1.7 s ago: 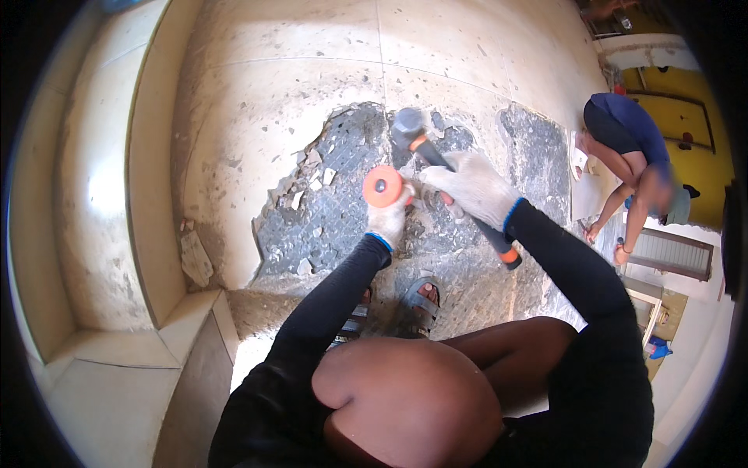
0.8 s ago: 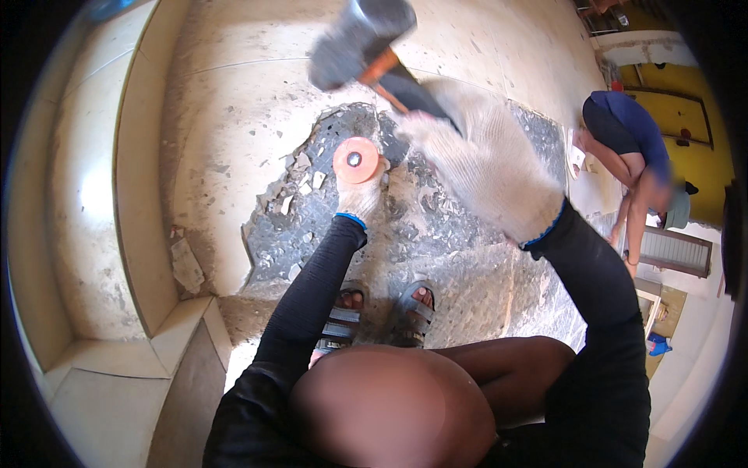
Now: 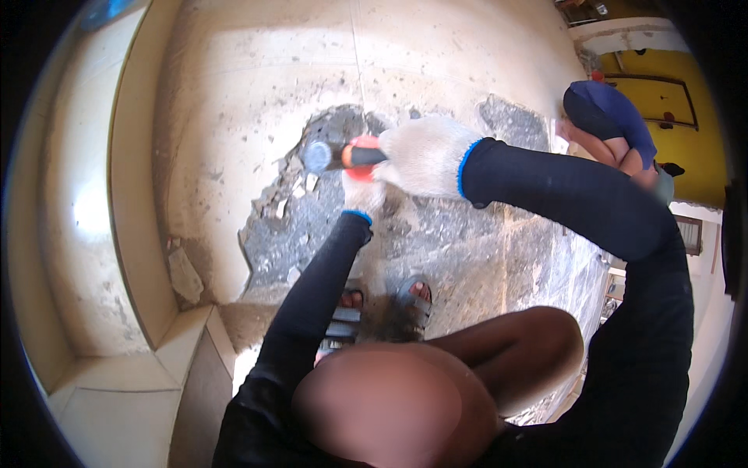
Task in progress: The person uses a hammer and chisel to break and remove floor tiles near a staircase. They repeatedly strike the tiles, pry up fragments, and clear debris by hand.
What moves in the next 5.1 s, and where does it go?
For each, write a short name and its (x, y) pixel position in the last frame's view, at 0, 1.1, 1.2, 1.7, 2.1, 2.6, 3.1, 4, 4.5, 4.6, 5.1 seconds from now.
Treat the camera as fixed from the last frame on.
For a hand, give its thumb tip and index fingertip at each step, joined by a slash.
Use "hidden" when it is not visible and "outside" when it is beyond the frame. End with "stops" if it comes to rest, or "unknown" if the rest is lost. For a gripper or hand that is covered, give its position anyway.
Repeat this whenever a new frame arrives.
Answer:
hammer with orange and black handle: (366, 156) (356, 115) (381, 122) (353, 130) (365, 131) (381, 171) (363, 173) (388, 147) (463, 242) stops
chisel with orange hand guard: (362, 164) (358, 168) (349, 172) (329, 175) (347, 181) (357, 182) (349, 175) (340, 168) (327, 192) (328, 209) (336, 301)
left hand: (384, 163)/(369, 145) (379, 158)/(366, 145) (372, 170)/(358, 153) (368, 173)/(359, 157) (380, 173)/(373, 162) (364, 173)/(360, 159) (350, 168)/(350, 158) (360, 164)/(352, 156) (349, 197)/(342, 192) (350, 217)/(342, 211) (346, 313)/(342, 302)
right hand: (370, 178)/(396, 164) (357, 144)/(379, 140) (379, 144)/(396, 137) (361, 175)/(374, 153) (367, 171)/(386, 154) (376, 188)/(402, 179) (370, 195)/(392, 173) (391, 168)/(412, 173) (450, 246)/(460, 248) (451, 251)/(461, 253) (413, 201)/(423, 177)

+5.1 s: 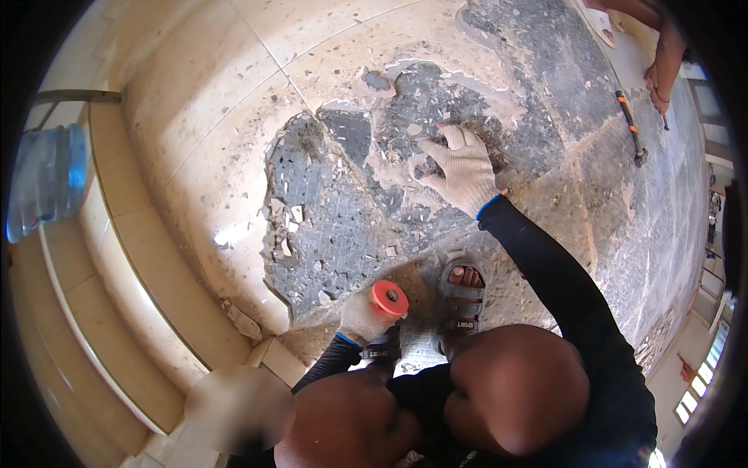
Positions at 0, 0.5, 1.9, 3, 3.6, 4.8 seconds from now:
hammer with orange and black handle: (511, 207) (509, 206) (516, 216) (421, 241) (431, 235) (383, 259)
chisel with orange hand guard: (383, 302) (388, 304) (405, 298) (362, 332) (329, 258) (309, 268)
left hand: (396, 311)/(391, 300) (406, 312)/(398, 302) (420, 304)/(413, 299) (383, 333)/(377, 329) (340, 250)/(333, 241) (317, 253)/(303, 250)
right hand: (426, 173)/(426, 140) (425, 186)/(434, 176) (509, 214)/(522, 216) (402, 230)/(410, 239) (416, 222)/(425, 232) (369, 263)/(383, 276)

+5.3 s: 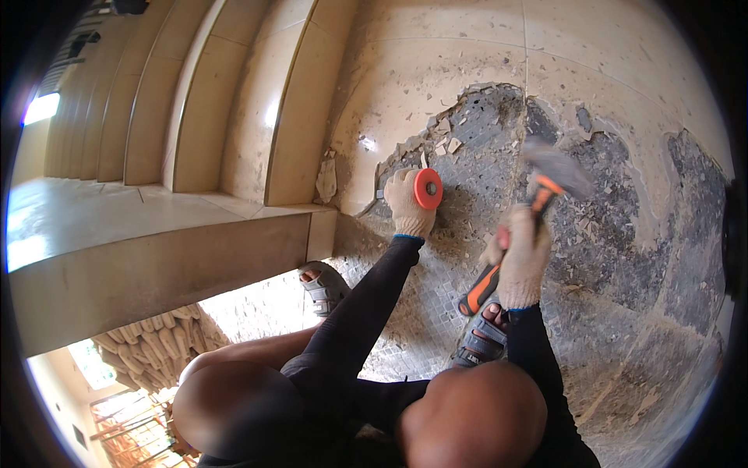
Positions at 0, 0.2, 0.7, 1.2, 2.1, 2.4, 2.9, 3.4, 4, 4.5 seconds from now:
hammer with orange and black handle: (524, 222) (454, 240) (453, 246) (453, 247) (487, 255) (489, 270) stops
chisel with orange hand guard: (417, 188) (415, 189) (418, 191) (419, 192) (408, 227) (422, 246) stops
broken beige tile piece: hidden hidden hidden hidden (337, 188) (337, 188) (344, 186) (354, 190) stops
squarish beige tile piece: hidden hidden hidden hidden (325, 168) (325, 168) (334, 166) (343, 164) (347, 161) (356, 162)
left hand: (432, 184)/(425, 172) (431, 187)/(426, 171) (425, 193)/(426, 177) (424, 194)/(425, 178) (412, 235)/(415, 214) (402, 231)/(389, 199) (365, 197)/(320, 158) (361, 178)/(330, 161) (358, 166)/(334, 163) (361, 169)/(349, 163)
right hand: (508, 213)/(499, 233) (456, 221)/(454, 242) (449, 226)/(450, 245) (449, 226)/(446, 241) (470, 239)/(472, 254) (474, 260)/(480, 277) (475, 260)/(480, 277) (472, 262)/(476, 274) stops

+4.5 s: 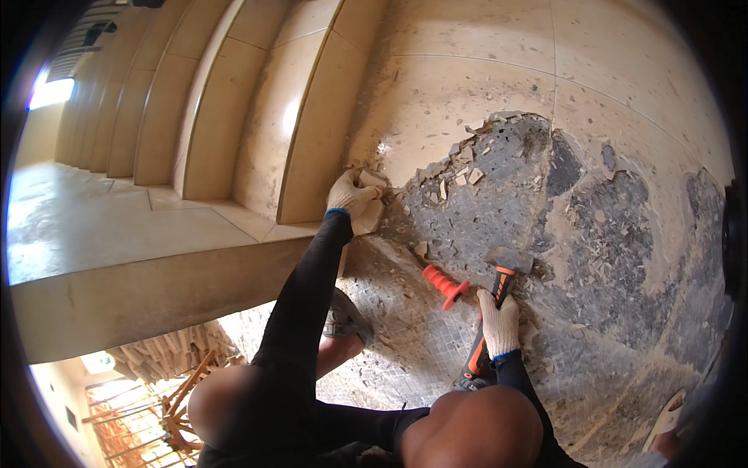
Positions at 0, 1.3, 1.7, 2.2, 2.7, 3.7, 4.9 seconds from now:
hammer with orange and black handle: (496, 304) (490, 331) (490, 331) (490, 331) (490, 331) (490, 331) (500, 307)
chisel with orange hand guard: (435, 276) (435, 276) (435, 276) (435, 276) (435, 276) (443, 289) (401, 239)
broken beige tile piece: (368, 213) (472, 284) (471, 284) (475, 253) (534, 281) hidden hidden
squarish beige tile piece: (373, 181) (391, 221) (392, 218) (441, 237) (538, 270) hidden hidden
left hand: (377, 189)/(366, 180) (399, 226)/(369, 217) (398, 219)/(375, 216) (426, 229)/(433, 218) (522, 262)/(530, 242) (440, 305)/(461, 284) (407, 254)/(417, 238)
right hand: (480, 292)/(484, 302) (483, 274)/(479, 275) (482, 276)/(477, 273) (485, 256)/(488, 244) (541, 274)/(543, 259) (547, 431)/(556, 430) (494, 288)/(491, 297)

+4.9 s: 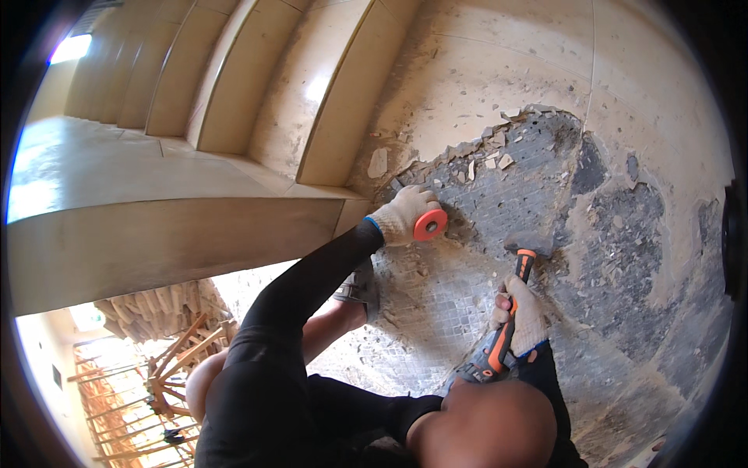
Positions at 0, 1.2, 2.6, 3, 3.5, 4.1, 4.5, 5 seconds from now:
hammer with orange and black handle: (515, 295) (452, 311) (424, 316) (403, 280) (456, 322) (426, 335) stops
chisel with orange hand guard: (418, 215) (424, 206) (424, 205) (420, 203) (420, 244) (406, 250) (395, 255) (395, 255)
jagged beige tile shard: hidden hidden hidden hidden (398, 162) (398, 162) (402, 164) (413, 128)
left hand: (422, 231)/(435, 216) (454, 218)/(455, 210) (447, 206)/(453, 194) (440, 201)/(447, 190) (446, 242)/(458, 238) (391, 332)/(394, 326) stops
right hand: (508, 276)/(504, 286) (501, 265)/(499, 289) (431, 276)/(427, 285) (411, 250)/(409, 258) (480, 290)/(472, 295) (406, 204)/(424, 190) (404, 175)/(415, 153) (417, 136)/(432, 141)

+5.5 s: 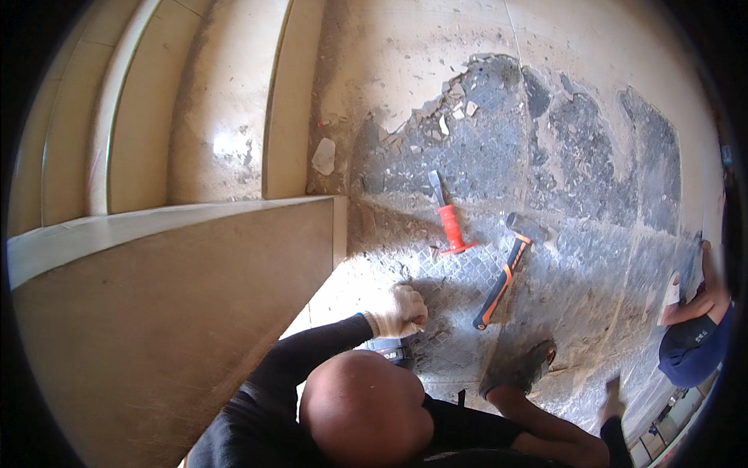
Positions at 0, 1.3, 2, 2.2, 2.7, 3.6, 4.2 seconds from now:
hammer with orange and black handle: (506, 271) (506, 271) (506, 271) (506, 271) (506, 271) (510, 266) (591, 268)
chisel with orange hand guard: (446, 215) (469, 287) (481, 290) (463, 275) (446, 240) (397, 176) (392, 162)
left hand: (416, 326)/(420, 320) (481, 287)/(489, 263) (508, 275)/(506, 244) (498, 262)/(482, 227) (464, 232)/(466, 218) (414, 170)/(412, 158) (403, 158)/(401, 149)
right hand: (613, 387)/(611, 388) (369, 230)/(379, 199) (452, 205)/(453, 171) (529, 198)/(532, 156) (533, 209)/(542, 195) (500, 244)/(511, 246) (571, 214)/(562, 238)

